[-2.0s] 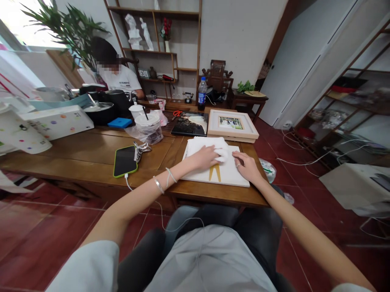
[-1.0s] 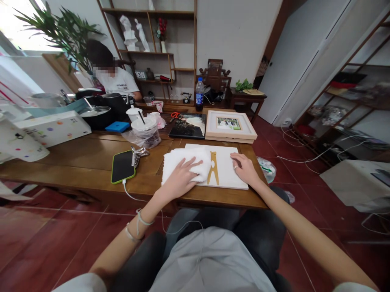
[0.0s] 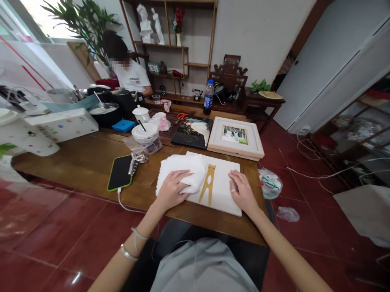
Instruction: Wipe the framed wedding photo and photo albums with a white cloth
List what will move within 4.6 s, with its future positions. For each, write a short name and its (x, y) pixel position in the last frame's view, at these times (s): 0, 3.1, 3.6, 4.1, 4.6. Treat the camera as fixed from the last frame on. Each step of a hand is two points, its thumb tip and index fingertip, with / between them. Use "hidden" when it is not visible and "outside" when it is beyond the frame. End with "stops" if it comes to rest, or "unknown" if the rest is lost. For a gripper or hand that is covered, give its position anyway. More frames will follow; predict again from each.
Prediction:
white cloth: (182, 174) (195, 179) stops
white couple portrait photo panel: (210, 182) hidden (190, 127) stops
dark wedding photo panel: (193, 132) (193, 132) (193, 132) (185, 137) (177, 142)
right hand: (232, 183)/(227, 175) (214, 135)/(214, 137) (196, 137)/(194, 139) (193, 137)/(194, 134) (193, 134)/(193, 131)

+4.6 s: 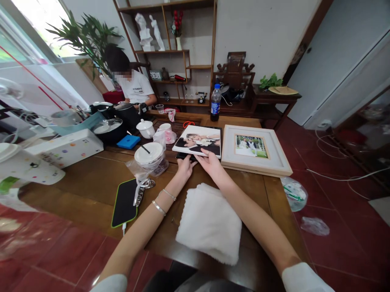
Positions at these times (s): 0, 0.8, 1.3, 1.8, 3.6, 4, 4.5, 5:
white cloth: (210, 222) (210, 222) (210, 222) (210, 222) (210, 222) (210, 222) (208, 279) (261, 289)
white couple portrait photo panel: (199, 140) (198, 138) hidden hidden (199, 148) stops
dark wedding photo panel: (185, 157) (191, 164) (184, 189) (170, 210) (166, 225) (173, 224) (183, 218) (184, 219)
left hand: (193, 154)/(188, 152) (188, 168)/(184, 161) (170, 204)/(165, 193) (149, 228)/(145, 213) (128, 234)/(133, 225) (135, 225)/(141, 216) (148, 215)/(152, 207) (152, 211)/(154, 205)
right hand: (201, 150)/(202, 146) (199, 143)/(200, 138) unknown

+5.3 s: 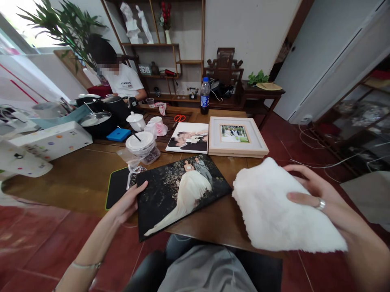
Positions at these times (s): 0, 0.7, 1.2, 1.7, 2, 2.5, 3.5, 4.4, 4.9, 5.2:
white cloth: (280, 207) (237, 190) (239, 196) (239, 196) (239, 196) (239, 196) (269, 171) (246, 176) (246, 180) (245, 175)
dark wedding photo panel: (180, 192) (194, 184) (208, 182) stops
left hand: (151, 185)/(154, 182) (179, 167)/(178, 170) (187, 159)/(174, 163) (185, 144)/(176, 141) (186, 143)/(176, 140) (186, 148)/(180, 139) (191, 178)/(187, 165) (191, 181)/(190, 167) (193, 184)/(192, 169) (193, 186)/(191, 171)
right hand: (291, 194)/(286, 169) (247, 174)/(241, 163) (267, 150)/(271, 143) (259, 148)/(259, 145) (258, 147)/(259, 145) (266, 166)/(280, 152) (266, 198)/(262, 195) (242, 197)/(232, 187) (246, 202)/(236, 192) (242, 194)/(236, 183)

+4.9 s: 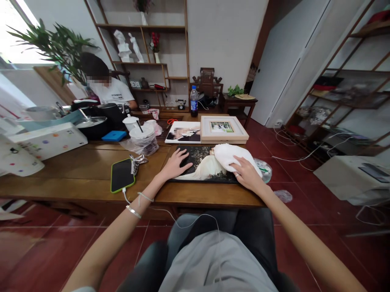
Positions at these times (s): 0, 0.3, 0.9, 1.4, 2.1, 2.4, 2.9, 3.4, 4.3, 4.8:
white cloth: (235, 158) (234, 154) (235, 153) (235, 153) (236, 152) (236, 162) (232, 152) (230, 167) (231, 171) (232, 153)
left hand: (192, 164)/(190, 154) (192, 164)/(189, 154) (181, 159)/(184, 155) (185, 159)/(188, 153) (187, 160)/(189, 153) (187, 159)/(189, 152) (188, 162)/(189, 153) stops
right hand: (237, 172)/(229, 166) (233, 166)/(228, 158) (233, 164)/(225, 156) (233, 164)/(226, 157) (235, 162)/(225, 156) (237, 178)/(225, 173) (230, 163)/(221, 158) (233, 182)/(220, 179) (236, 188)/(224, 186) (228, 162)/(221, 157)

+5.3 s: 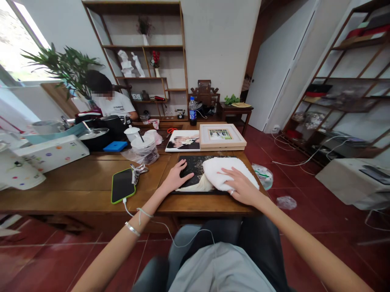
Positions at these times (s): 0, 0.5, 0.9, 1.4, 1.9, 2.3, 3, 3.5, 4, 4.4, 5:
white cloth: (229, 174) (230, 162) (229, 179) (225, 159) (218, 179) (225, 158) (220, 163) (213, 180) (219, 159) (204, 178) (236, 161)
left hand: (193, 174)/(189, 163) (189, 168)/(190, 162) (185, 167)/(190, 163) (187, 167)/(190, 162) (187, 167)/(189, 162) (187, 167)/(190, 162) (187, 168)/(190, 163) (188, 168)/(190, 163) (187, 167)/(190, 163) (186, 167)/(190, 162) (191, 171)/(191, 162)
right hand: (232, 190)/(221, 188) (228, 175)/(219, 170) (234, 198)/(222, 196) (221, 169)/(215, 164) (223, 197)/(212, 196) (221, 168)/(215, 163) (218, 174)/(211, 170) (207, 197)/(199, 191) (213, 168)/(208, 165) (197, 195)/(189, 190) (229, 169)/(224, 166)

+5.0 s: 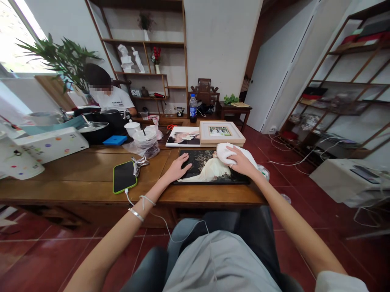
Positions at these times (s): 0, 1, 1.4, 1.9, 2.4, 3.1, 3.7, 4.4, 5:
white cloth: (235, 156) (226, 153) (228, 165) (227, 158) (231, 160) (223, 152) (228, 174) (221, 154) (221, 162)
right hand: (229, 164)/(224, 161) (224, 162)/(217, 160) (229, 179)/(219, 177) (227, 169)/(220, 168) (231, 172)/(222, 170) (222, 162)/(216, 161) (232, 192)/(222, 191) (219, 164)/(212, 163) (222, 172)/(215, 172)

